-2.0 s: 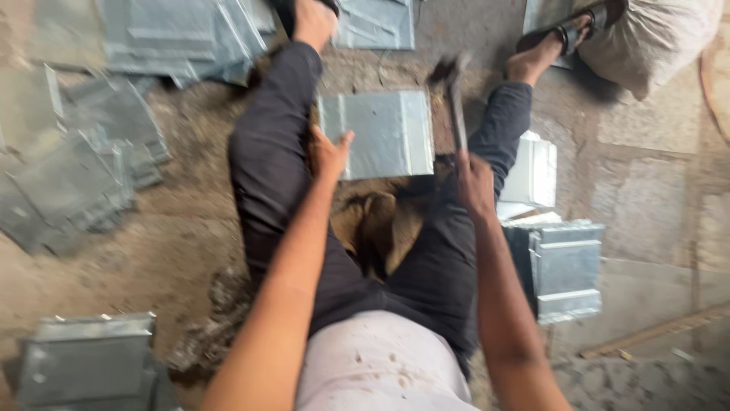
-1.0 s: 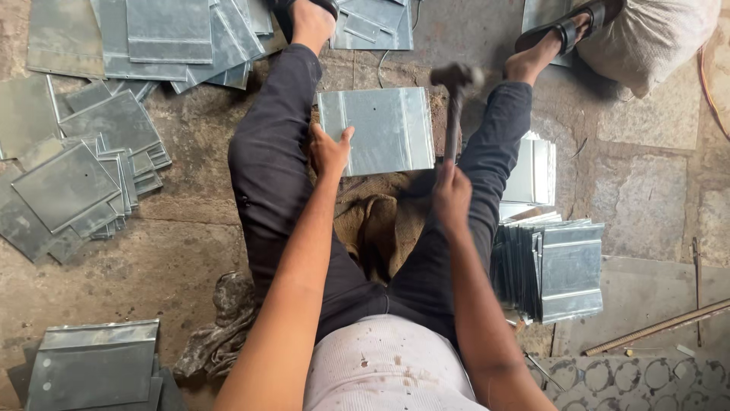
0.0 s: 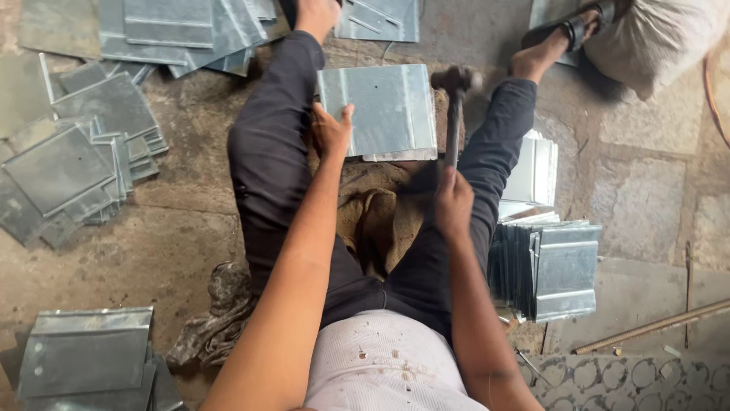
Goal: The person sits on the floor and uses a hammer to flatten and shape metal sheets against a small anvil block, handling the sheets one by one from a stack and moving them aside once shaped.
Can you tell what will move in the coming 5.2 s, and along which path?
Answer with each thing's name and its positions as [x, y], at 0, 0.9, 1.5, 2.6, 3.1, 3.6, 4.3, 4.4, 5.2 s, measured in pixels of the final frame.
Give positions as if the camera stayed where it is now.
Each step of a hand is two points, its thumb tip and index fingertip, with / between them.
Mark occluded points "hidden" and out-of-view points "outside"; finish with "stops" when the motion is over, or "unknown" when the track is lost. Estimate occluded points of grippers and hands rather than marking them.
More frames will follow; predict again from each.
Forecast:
ball-peen hammer: [453, 123] [439, 158] [424, 178] [453, 166] [412, 190] stops
ribbed galvanized metal sheet: [376, 110] [372, 113] [375, 104] hidden [145, 12] stops
ribbed galvanized metal sheet: [566, 272] [566, 272] [566, 272] hidden hidden hidden [594, 314] [595, 315] [596, 305]
left hand: [352, 113]/[320, 110] [346, 100]/[320, 102] [346, 97]/[320, 100] [380, 127]/[375, 121] outside/[323, 5] [347, 40]/[339, 34] [344, 181]/[336, 164] [347, 186]/[339, 169] [358, 192]/[351, 183]
right hand: [449, 175]/[441, 191] [446, 191]/[438, 210] [430, 202]/[425, 216] [440, 189]/[454, 191] unknown

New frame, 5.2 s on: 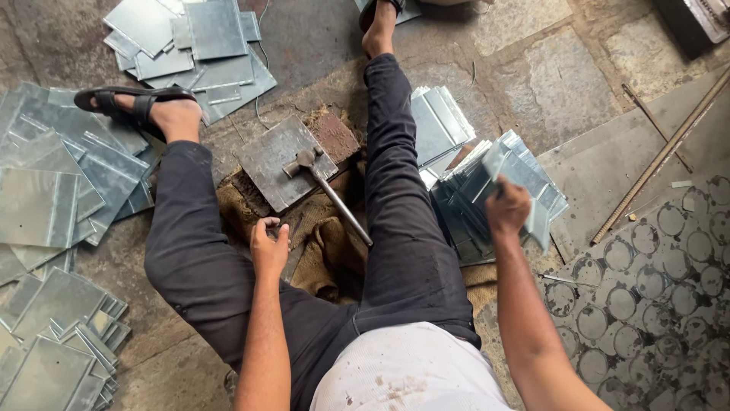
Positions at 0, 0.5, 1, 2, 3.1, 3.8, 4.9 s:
ball-peen hammer: [331, 194] [331, 194] [331, 194] [340, 195] [350, 171] [350, 172] [323, 213]
ribbed galvanized metal sheet: [519, 194] [513, 186] [517, 149] [269, 179] [262, 170] [259, 166] [224, 174]
left hand: [285, 225]/[276, 221] [289, 228]/[280, 222] [294, 226]/[287, 223] [257, 204]/[240, 212] [252, 221]/[250, 205] [268, 214]/[254, 207] [234, 198]/[220, 193]
right hand: [497, 185]/[497, 177] [488, 181]/[503, 183] [535, 153]/[538, 164] [344, 198]/[346, 201] [351, 195]/[355, 198] [348, 203]/[357, 206] [339, 224]/[352, 236]

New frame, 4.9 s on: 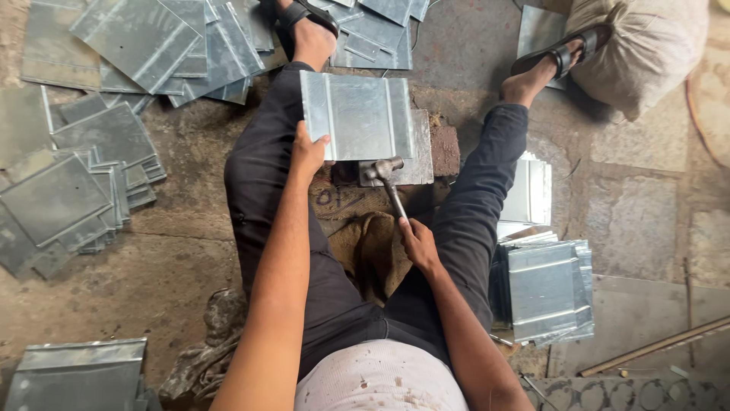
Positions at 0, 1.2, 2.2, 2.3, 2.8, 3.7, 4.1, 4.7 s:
ball-peen hammer: [395, 200] [512, 198] [495, 178] [493, 187] [515, 177] [444, 173] [478, 168] [449, 148]
ribbed galvanized metal sheet: [356, 116] [360, 125] [366, 138] [363, 141] [365, 143] [367, 144] [368, 145] [374, 148]
left hand: [326, 136]/[315, 123] [327, 142]/[313, 124] [336, 150]/[316, 142] [335, 153]/[312, 144] [342, 154]/[314, 144] [343, 151]/[318, 132] [341, 153]/[319, 141] [352, 155]/[323, 142]
right hand: [402, 218]/[403, 234] [488, 225]/[464, 227] [485, 218]/[466, 231] [479, 226]/[461, 237] [494, 222]/[473, 225] [456, 202]/[447, 218] [462, 196]/[448, 205] [453, 175]/[444, 190]

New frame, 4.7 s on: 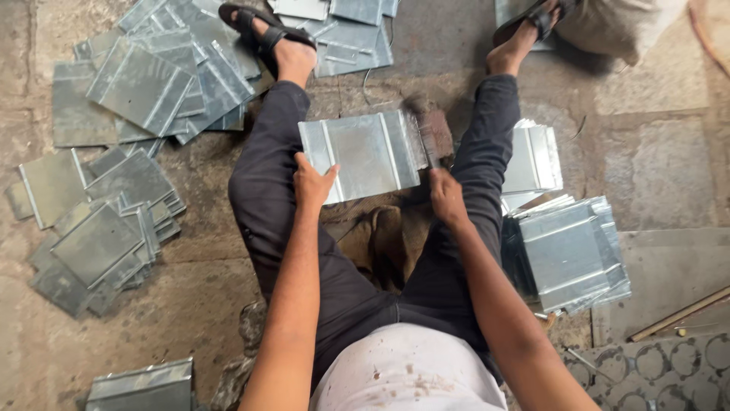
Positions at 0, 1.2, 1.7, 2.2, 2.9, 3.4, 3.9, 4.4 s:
ball-peen hammer: [428, 143] [428, 131] [453, 190] hidden hidden [607, 195] [460, 129] [429, 180]
ribbed galvanized metal sheet: [358, 156] [359, 155] [359, 141] [355, 139] [361, 139] [362, 140] stops
left hand: [338, 166]/[308, 159] [333, 162]/[304, 155] [334, 145]/[305, 144] [333, 146]/[303, 147] [338, 146]/[307, 145] [340, 148]/[308, 145] stops
right hand: [436, 167]/[432, 184] [435, 154]/[432, 176] [447, 226]/[445, 238] [442, 215]/[438, 209] [453, 224]/[446, 221] [526, 217]/[500, 209] [463, 198]/[456, 205] [434, 215]/[435, 224]

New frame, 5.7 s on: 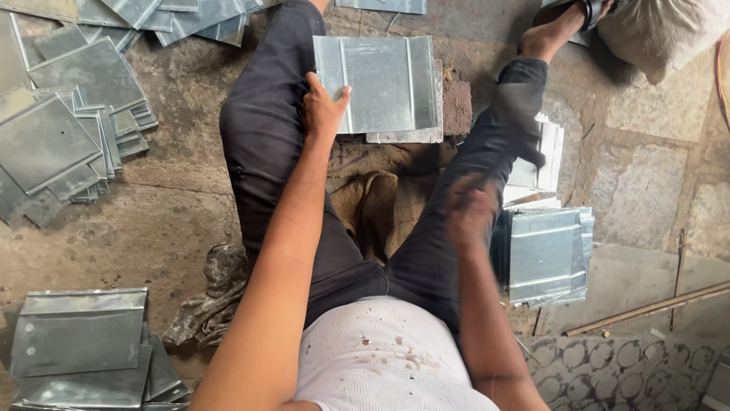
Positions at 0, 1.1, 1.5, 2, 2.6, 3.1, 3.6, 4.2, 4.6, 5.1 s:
ball-peen hammer: [502, 148] [605, 114] [427, 138] [640, 237] [672, 190] [486, 81] [431, 128] [484, 127] [615, 94] [449, 108]
ribbed galvanized metal sheet: [375, 85] [378, 88] [376, 88] [376, 90] [375, 94] [381, 102] [377, 95] [381, 100] [381, 100] [378, 108]
left hand: [347, 88]/[314, 77] [350, 92]/[318, 80] [349, 92]/[316, 79] [349, 96]/[319, 86] [348, 99]/[317, 88] [352, 106]/[317, 88] [355, 103]/[311, 84] [356, 105]/[321, 90] [356, 106]/[320, 92] [355, 108]/[309, 84]
right hand: [469, 186]/[454, 189] [543, 188]/[517, 185] [441, 174]/[443, 176] [562, 216]/[543, 182] [599, 204]/[582, 169] [484, 154]/[468, 165] [443, 164]/[436, 173] [454, 166]/[446, 168] [550, 169]/[519, 157] [451, 148]/[441, 165]

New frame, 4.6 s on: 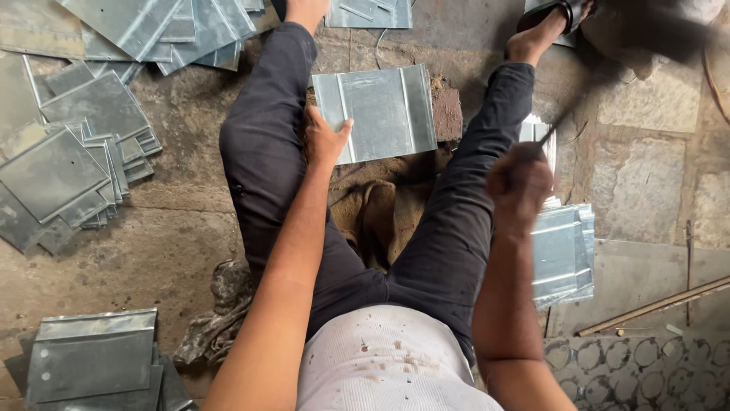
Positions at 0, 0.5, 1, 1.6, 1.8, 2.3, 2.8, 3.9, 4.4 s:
ball-peen hammer: [587, 91] [438, 117] [575, 245] [595, 200] [665, 317] [452, 120] [538, 123] [517, 56] [414, 124]
ribbed galvanized metal sheet: [374, 114] [371, 123] [367, 131] [380, 130] [376, 123] [375, 120] [374, 120] [370, 124] [368, 124]
left hand: [349, 122]/[316, 112] [349, 124]/[304, 104] [354, 135]/[316, 118] [359, 130]/[323, 108] [351, 125]/[313, 102] [349, 119]/[310, 98] [345, 122]/[311, 104] [343, 129]/[310, 108] [348, 122]/[314, 101]
right hand: [534, 168]/[504, 159] [443, 156]/[435, 172] [538, 249]/[497, 218] [538, 238]/[500, 218] [627, 263]/[572, 245] [451, 158]/[439, 175] [473, 170]/[468, 162] [500, 137]/[487, 153] [435, 163]/[431, 167]

